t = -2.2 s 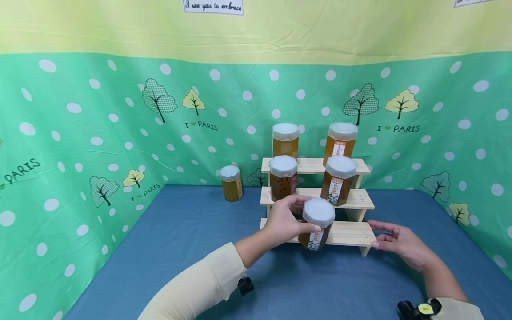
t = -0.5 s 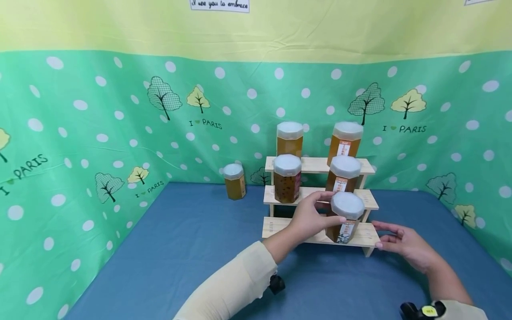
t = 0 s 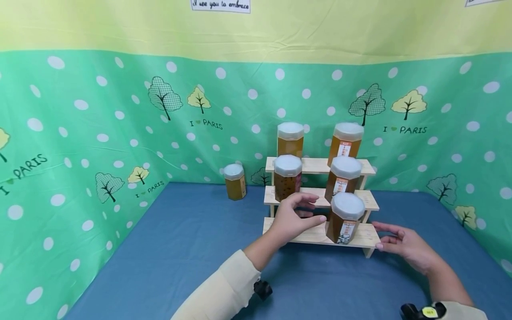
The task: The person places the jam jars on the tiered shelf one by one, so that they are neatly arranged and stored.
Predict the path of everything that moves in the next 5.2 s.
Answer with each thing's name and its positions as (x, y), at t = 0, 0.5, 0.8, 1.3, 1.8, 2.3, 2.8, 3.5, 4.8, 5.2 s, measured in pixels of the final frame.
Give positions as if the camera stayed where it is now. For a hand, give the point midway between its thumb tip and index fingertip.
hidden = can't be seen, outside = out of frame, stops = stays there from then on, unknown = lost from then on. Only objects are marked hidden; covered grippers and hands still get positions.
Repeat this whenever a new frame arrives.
left hand: (320, 208) (300, 207) (284, 200) (263, 193) (241, 185) (229, 179) (230, 177) (229, 174) (228, 180) (228, 185)

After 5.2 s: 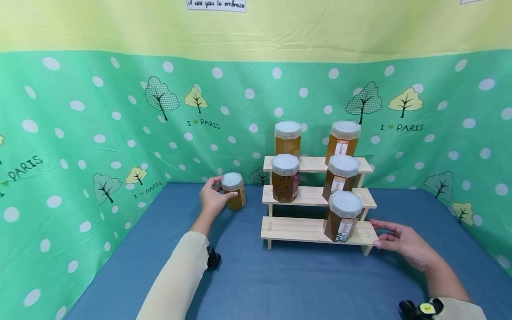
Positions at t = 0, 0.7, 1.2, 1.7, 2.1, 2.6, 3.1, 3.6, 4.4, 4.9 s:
golden yellow jam jar: (234, 191) (234, 198) (237, 203) (239, 206) (241, 207) (245, 208) (257, 210) (272, 213) (282, 216) (282, 214)
left hand: (226, 185) (226, 193) (230, 196) (231, 199) (233, 200) (237, 199) (249, 202) (265, 206) (276, 208) (277, 207)

